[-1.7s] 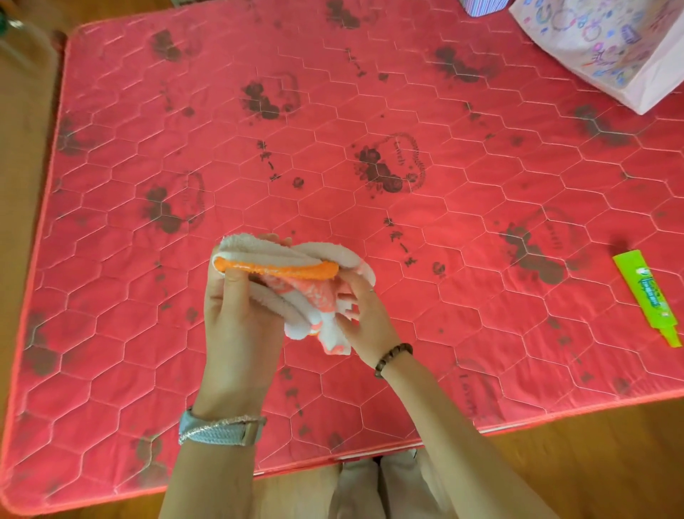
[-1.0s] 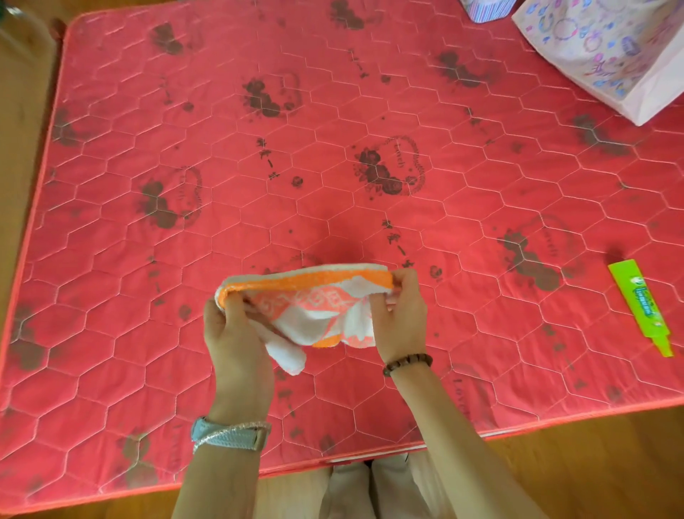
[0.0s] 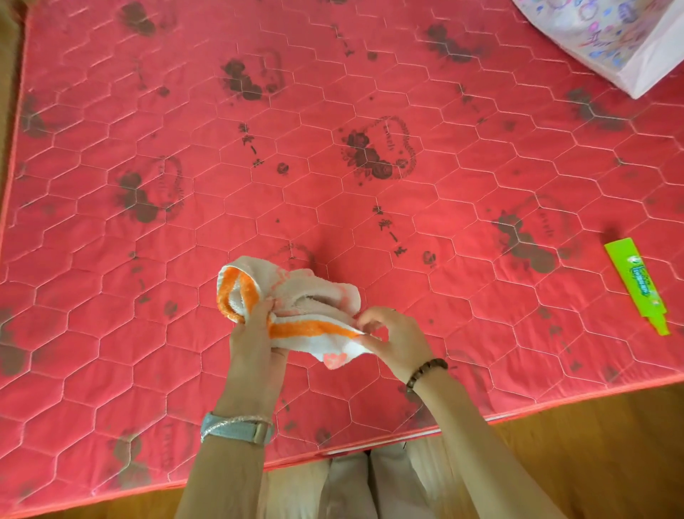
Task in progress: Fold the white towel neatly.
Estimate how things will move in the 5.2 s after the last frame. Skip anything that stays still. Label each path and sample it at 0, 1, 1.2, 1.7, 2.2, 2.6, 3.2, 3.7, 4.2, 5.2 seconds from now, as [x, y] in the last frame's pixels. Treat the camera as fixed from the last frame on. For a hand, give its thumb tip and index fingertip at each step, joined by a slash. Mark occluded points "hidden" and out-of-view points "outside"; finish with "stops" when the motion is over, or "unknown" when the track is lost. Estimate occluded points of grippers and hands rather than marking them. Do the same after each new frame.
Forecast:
white towel with orange stripes: [295, 308] [323, 310] [326, 315] [335, 323] [344, 311] [350, 312] [351, 324] [351, 329] [359, 326] [370, 328]
left hand: [279, 300]/[284, 296] [309, 327]/[309, 307] [315, 337]/[316, 311] [342, 359]/[338, 324] [358, 334]/[358, 327] [368, 340]/[374, 339] [367, 356]/[385, 338] [403, 350]/[402, 336] [411, 340]/[408, 342] [300, 353]/[301, 339]
right hand: [352, 339]/[353, 332] [371, 317]/[351, 320] [349, 317]/[352, 343] [340, 360]/[342, 342] [357, 347]/[363, 337] [381, 343]/[382, 333] [409, 376]/[407, 369] [415, 387]/[413, 382] [412, 361]/[416, 355] [453, 323]/[453, 319]

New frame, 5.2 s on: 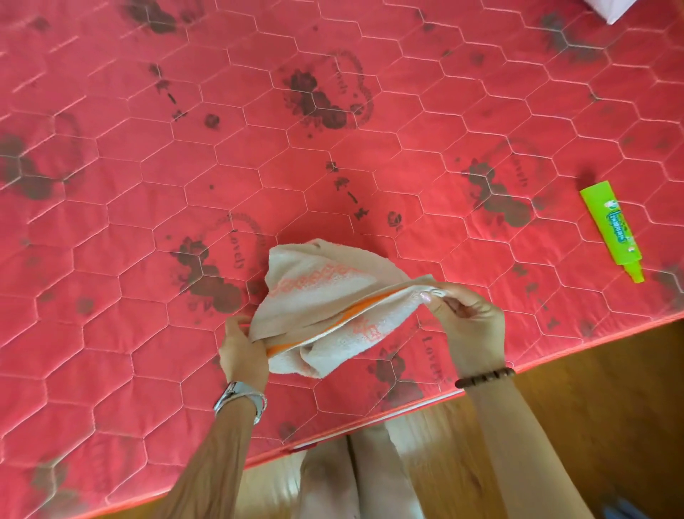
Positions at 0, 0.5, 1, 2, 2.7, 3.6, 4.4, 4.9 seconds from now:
white towel with orange stripes: [329, 306] [321, 263] [314, 138] [316, 247] [319, 317] [319, 314] [315, 294] [316, 291]
left hand: [251, 342]/[252, 325] [150, 237]/[142, 216] [65, 76]/[66, 42] [158, 308]/[163, 296] [212, 387]/[216, 387] [230, 262]/[232, 266] [229, 260]/[212, 252] [226, 234]/[223, 231]

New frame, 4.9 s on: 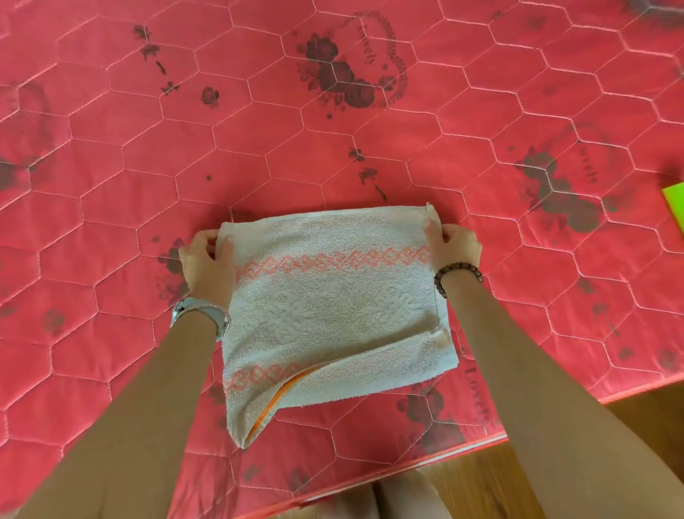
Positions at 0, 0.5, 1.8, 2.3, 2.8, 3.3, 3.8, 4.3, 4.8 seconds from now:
white towel with orange stripes: [336, 308] [333, 310] [335, 329] [333, 329] [332, 335] stops
left hand: [226, 237]/[223, 232] [226, 272]/[208, 266] [280, 424]/[257, 419] [314, 435]/[324, 422] [315, 462]/[323, 458] [299, 369]/[304, 339] [329, 292]/[319, 255] [274, 280]/[245, 250] [294, 367]/[277, 329]
right hand: [428, 215]/[438, 246] [431, 244]/[443, 243] [423, 421]/[435, 402] [432, 418]/[429, 408] [447, 431]/[440, 424] [395, 357]/[382, 332] [341, 292]/[344, 258] [395, 268]/[416, 235] [363, 349]/[381, 310]

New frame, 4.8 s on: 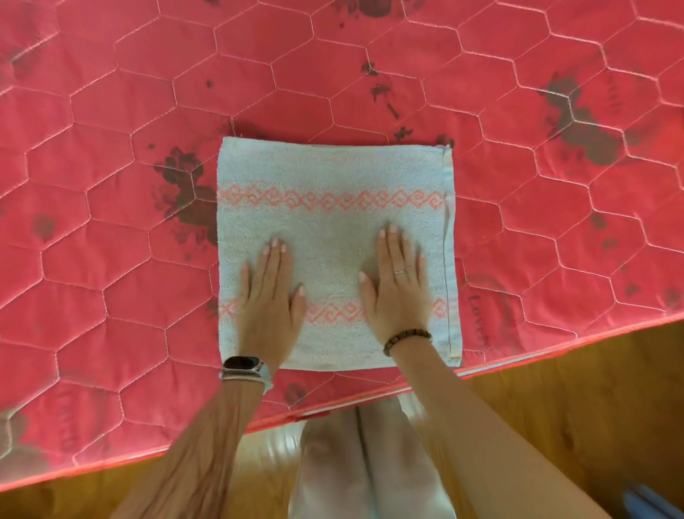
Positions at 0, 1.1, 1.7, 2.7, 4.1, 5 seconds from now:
white towel with orange stripes: [338, 255] [340, 258] [344, 274] [348, 222] [343, 216] [343, 217]
left hand: [295, 285]/[279, 247] [233, 366]/[222, 350] [230, 394]/[236, 374] [223, 193]/[229, 201] [347, 230]/[341, 190] [241, 227]/[207, 205]
right hand: [367, 271]/[387, 233] [447, 351]/[454, 334] [473, 376]/[456, 357] [466, 192]/[464, 209] [352, 221]/[365, 182] [388, 211]/[401, 177]

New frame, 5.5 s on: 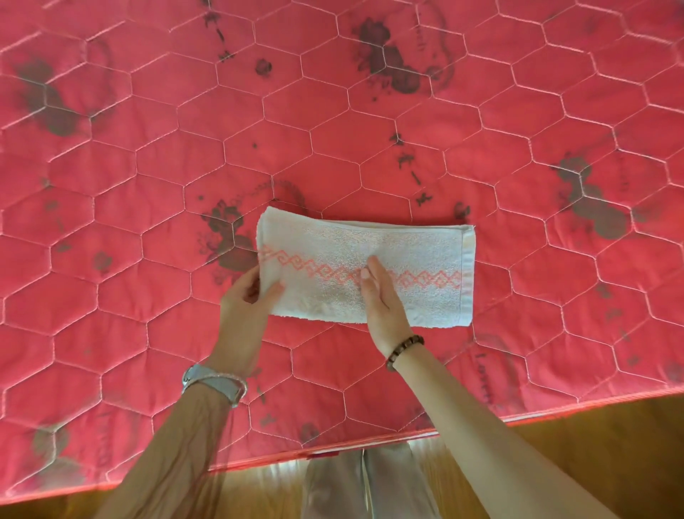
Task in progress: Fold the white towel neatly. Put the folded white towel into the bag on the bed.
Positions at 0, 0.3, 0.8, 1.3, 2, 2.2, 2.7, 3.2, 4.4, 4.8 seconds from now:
white towel with orange stripes: [363, 272] [393, 268] [430, 276] [436, 275] [427, 276] [427, 276] [427, 277] [436, 274] hidden hidden
left hand: [282, 283]/[281, 263] [363, 286]/[357, 244] [444, 315]/[425, 259] [415, 281]/[413, 240] [411, 275]/[403, 236] [409, 274]/[403, 236] [398, 273]/[378, 267] [404, 274]/[390, 265] unknown
right hand: [363, 273]/[370, 256] [383, 245]/[360, 243] [467, 272]/[468, 241] [487, 269]/[497, 229] [447, 271]/[461, 236] [450, 274]/[461, 238] [460, 281]/[477, 271] [466, 276]/[464, 276] unknown

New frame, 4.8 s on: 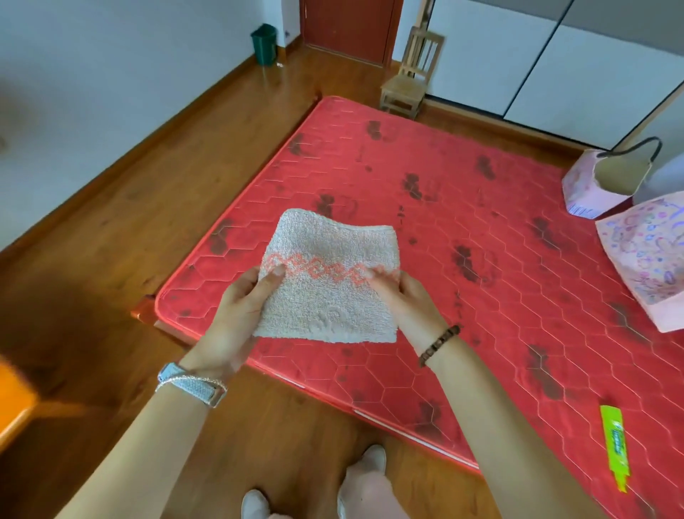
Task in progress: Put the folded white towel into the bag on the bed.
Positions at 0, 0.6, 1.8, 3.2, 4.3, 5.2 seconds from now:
white towel with orange stripes: [329, 278] [95, 333] outside outside outside outside
left hand: [282, 270]/[292, 271] [4, 338]/[49, 329] outside outside outside outside
right hand: [365, 271]/[389, 291] [142, 312]/[178, 321] outside outside outside/[79, 3] outside

